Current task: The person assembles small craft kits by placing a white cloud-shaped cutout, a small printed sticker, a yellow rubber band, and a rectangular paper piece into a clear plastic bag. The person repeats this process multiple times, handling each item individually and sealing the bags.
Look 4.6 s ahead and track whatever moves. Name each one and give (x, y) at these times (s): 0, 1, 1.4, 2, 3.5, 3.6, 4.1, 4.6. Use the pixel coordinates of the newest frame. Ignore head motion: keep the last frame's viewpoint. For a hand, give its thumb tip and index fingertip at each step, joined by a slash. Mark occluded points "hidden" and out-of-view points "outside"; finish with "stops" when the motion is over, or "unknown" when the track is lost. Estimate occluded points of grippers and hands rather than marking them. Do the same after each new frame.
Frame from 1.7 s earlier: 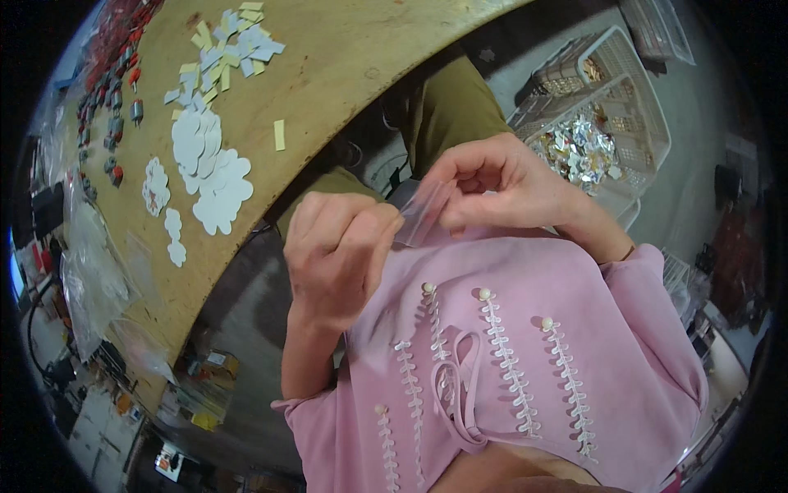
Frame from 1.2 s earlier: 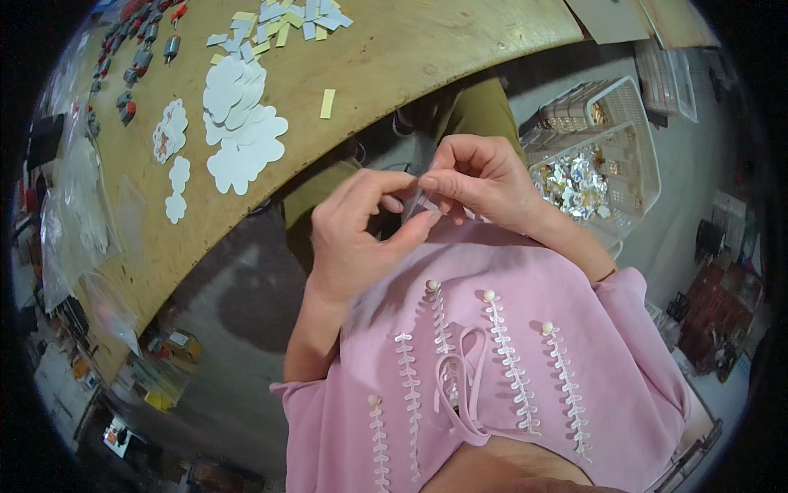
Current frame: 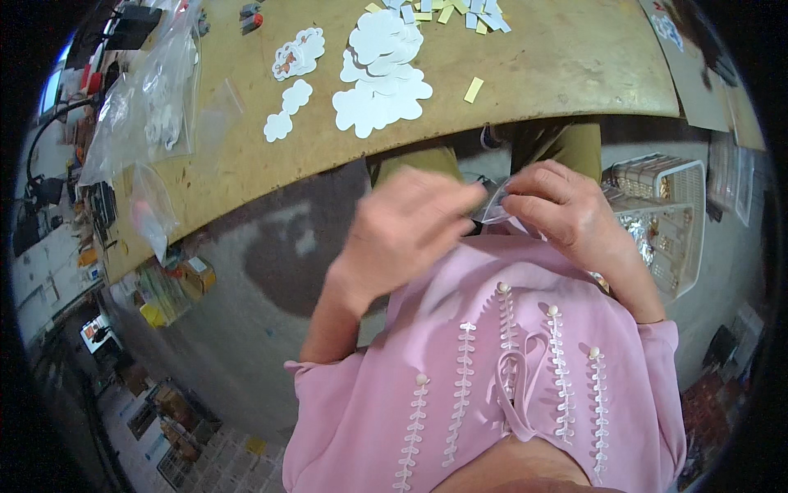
small clear zip bag: (495, 205) (486, 186) (498, 181) (479, 190) (483, 191) (483, 191) (475, 174) (469, 173)
large white cloud cutout: (366, 111) (360, 117) (465, 178) hidden hidden hidden hidden hidden
small printed cloud sticker: (278, 127) (278, 127) (278, 127) (278, 127) (429, 185) (439, 182) (444, 179) (461, 181)
left hand: (460, 225)/(471, 193) (352, 137)/(346, 121) (446, 188)/(439, 179) (456, 208)/(465, 191) (412, 185)/(423, 168) (428, 200)/(435, 166) (433, 186)/(438, 169) (451, 197)/(459, 174)
right hand: (524, 222)/(512, 205) (517, 203)/(507, 190) (496, 207)/(481, 194) (488, 217)/(480, 198) (501, 196)/(491, 183) (500, 197)/(488, 179) (498, 198)/(485, 182) (486, 208)/(478, 188)

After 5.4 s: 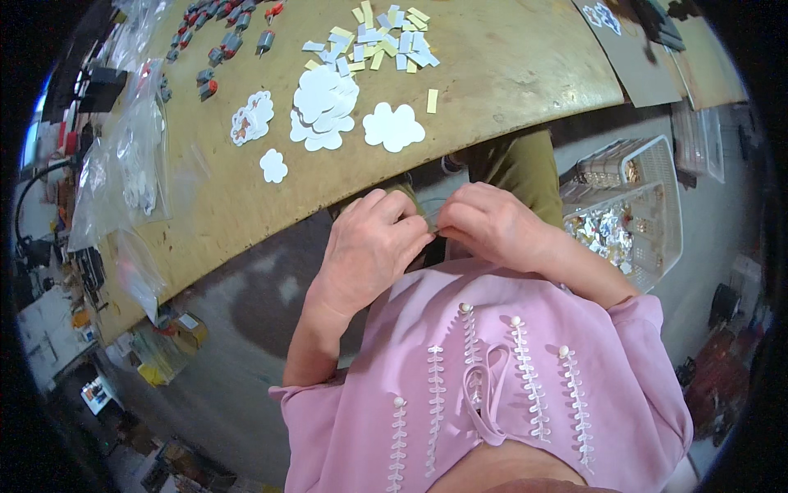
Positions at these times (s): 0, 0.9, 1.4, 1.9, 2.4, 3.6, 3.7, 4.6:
small clear zip bag: (436, 230) (445, 207) (445, 209) (455, 185) (444, 179) stops
small clear zip bag: (188, 179) (188, 179) (188, 179) (188, 179) (188, 179) (196, 172) (197, 171) (205, 161)
small rectangular paper strips: hidden hidden (405, 39) (371, 44) (368, 65) hidden hidden hidden
small gray motor with red tip: (208, 89) (208, 89) (208, 89) (208, 89) (208, 89) (208, 89) (208, 89) (426, 158)
left hand: (422, 240)/(415, 235) (402, 48)/(383, 40) (411, 52)/(402, 37) (376, 46)/(368, 39) (371, 62)/(364, 61) (198, 173)/(183, 171) (203, 173)/(190, 170) (418, 175)/(421, 142)
right hand: (451, 240)/(449, 228) (470, 228)/(466, 215) (468, 231)/(465, 219) (483, 202)/(478, 189) (473, 204)/(468, 190) (471, 199)/(463, 187) (472, 199)/(466, 190) (452, 202)/(448, 184)

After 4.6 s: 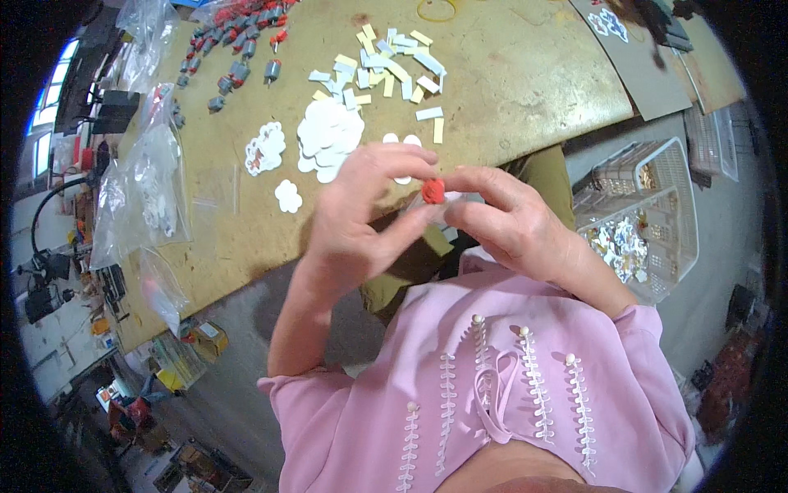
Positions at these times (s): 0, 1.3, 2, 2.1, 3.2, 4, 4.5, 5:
small clear zip bag: (446, 207) (490, 191) (499, 189) (498, 188) (488, 200) (480, 208) (475, 210) (482, 211)
bunch of yellow rubber bands: hidden hidden outside outside (393, 3) (481, 100) (475, 117) (452, 152)
left hand: (426, 205)/(427, 175) (479, 156)/(489, 147) outside outside outside (464, 94)/(478, 104) (461, 108)/(475, 119) (446, 160)/(445, 151)
right hand: (460, 229)/(455, 213) (505, 206)/(498, 191) (518, 221)/(517, 202) (516, 220)/(515, 202) (508, 226)/(506, 213) (499, 240)/(502, 221) (494, 250)/(496, 221) (502, 238)/(503, 221)

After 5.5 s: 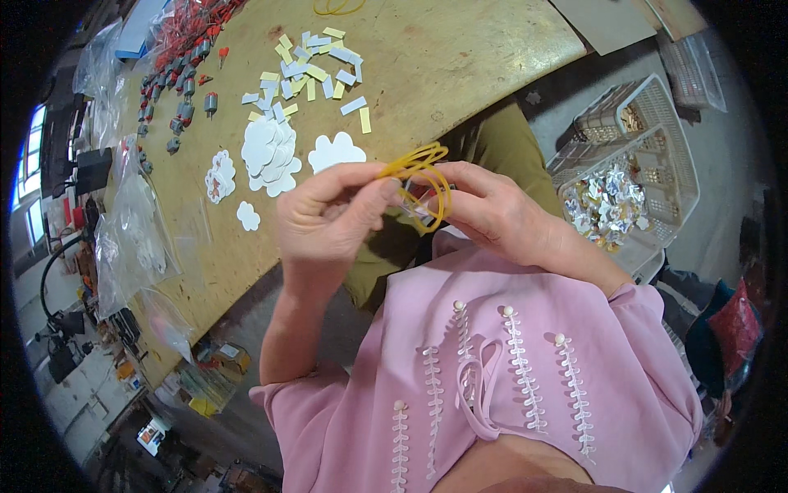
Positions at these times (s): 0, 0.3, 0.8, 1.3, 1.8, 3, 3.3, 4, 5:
small clear zip bag: (419, 210) (427, 218) (412, 250) (412, 230) (411, 234) (399, 213) (439, 214) (429, 216) (438, 202)
small rectangular paper strips: hidden hidden hidden hidden hidden hidden hidden (424, 179) (439, 166)
bunch of yellow rubber bands: (419, 179) (430, 186) (410, 236) (421, 215) hidden hidden (429, 208) (431, 224) (445, 213)
left hand: (388, 187)/(389, 168) (414, 213)/(414, 198) (401, 265)/(389, 251) (405, 263)/(403, 230) (407, 252)/(406, 229) (404, 205)/(399, 197) (397, 219)/(391, 221) (418, 232)/(419, 226) (403, 227)/(408, 216)
right hand: (444, 220)/(438, 207) (443, 224)/(430, 211) (435, 260)/(416, 249) (434, 248)/(419, 232) (426, 232)/(417, 225) (424, 191)/(419, 186) (438, 182)/(435, 181) (466, 147)/(438, 152) (451, 210)/(432, 174)

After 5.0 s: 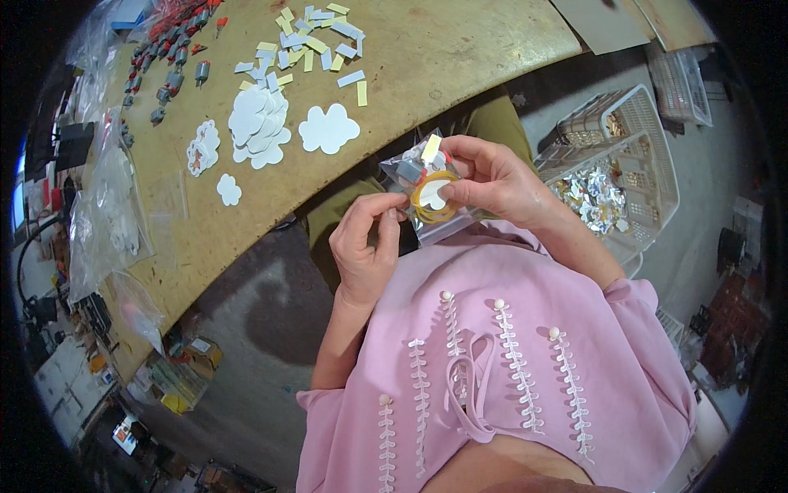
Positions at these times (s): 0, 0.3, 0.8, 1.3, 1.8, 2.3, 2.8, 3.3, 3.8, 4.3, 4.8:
small clear zip bag: (427, 185) (429, 183) (452, 163) hidden hidden hidden hidden hidden hidden hidden hidden
small clear zip bag: (167, 197) (167, 197) (167, 197) (167, 197) (165, 197) (162, 196) (348, 207) (370, 187) (379, 190) (401, 211) (407, 209)
large white cloud cutout: (329, 128) (329, 128) (329, 128) (329, 128) (329, 128) (329, 128) (329, 128) (329, 128) (329, 128) (329, 128) (338, 150)
small rectangular paper strips: (431, 148) (434, 145) (459, 136) hidden hidden hidden hidden hidden hidden hidden hidden
bunch of yellow rubber bands: (435, 196) (436, 191) (452, 179) hidden hidden hidden hidden hidden hidden hidden hidden
left hand: (390, 210)/(396, 198) (392, 210)/(399, 201) (417, 213)/(418, 204) (256, 198)/(251, 193) (163, 212)/(157, 212) (160, 200)/(155, 200) (317, 201)/(310, 196) (386, 219)/(365, 205) (374, 221)/(378, 213) (387, 232)/(379, 204) (355, 171)/(330, 131)
right hand: (442, 192)/(423, 156) (442, 186)/(423, 160) (467, 157)/(451, 141) (578, 159)/(579, 159) (596, 204)/(597, 204) (610, 151)/(609, 142) (390, 201)/(376, 193) (377, 198)/(393, 210) (393, 194)/(411, 212) (437, 228)/(423, 213) (439, 220)/(421, 210)

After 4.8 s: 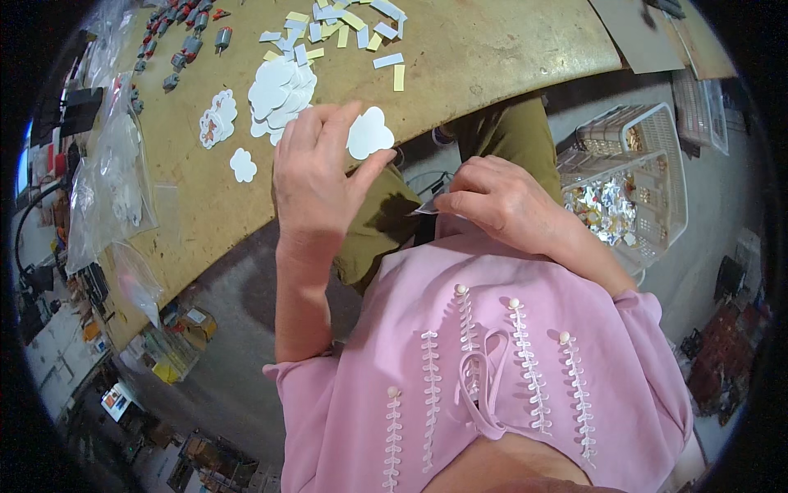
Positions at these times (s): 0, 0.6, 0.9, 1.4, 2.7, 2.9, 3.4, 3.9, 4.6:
small clear zip bag: (431, 202) (426, 200) (424, 200) (428, 190) (390, 227) (392, 224) (382, 202) (386, 193) (398, 201)
large white cloud cutout: (366, 133) (361, 129) (363, 132) (313, 115) hidden hidden hidden hidden hidden
small printed cloud sticker: (243, 165) (243, 165) (243, 165) hidden (244, 166) (283, 174) (323, 211) (395, 222) (400, 204)
left hand: (381, 156)/(360, 112) (372, 152)/(360, 135) (368, 150)/(358, 131) (306, 117)/(305, 104) (293, 188)/(267, 162) (298, 194)/(274, 165) (317, 215)/(303, 195) (383, 231)/(382, 216) (393, 215)/(398, 203)
right hand: (461, 216)/(445, 204) (456, 214)/(438, 205) (455, 216)/(438, 205) (454, 204)/(441, 190) (442, 219)/(423, 209) (443, 215)/(424, 208) (429, 225)/(410, 210) (428, 229)/(416, 208) (430, 229)/(423, 209)

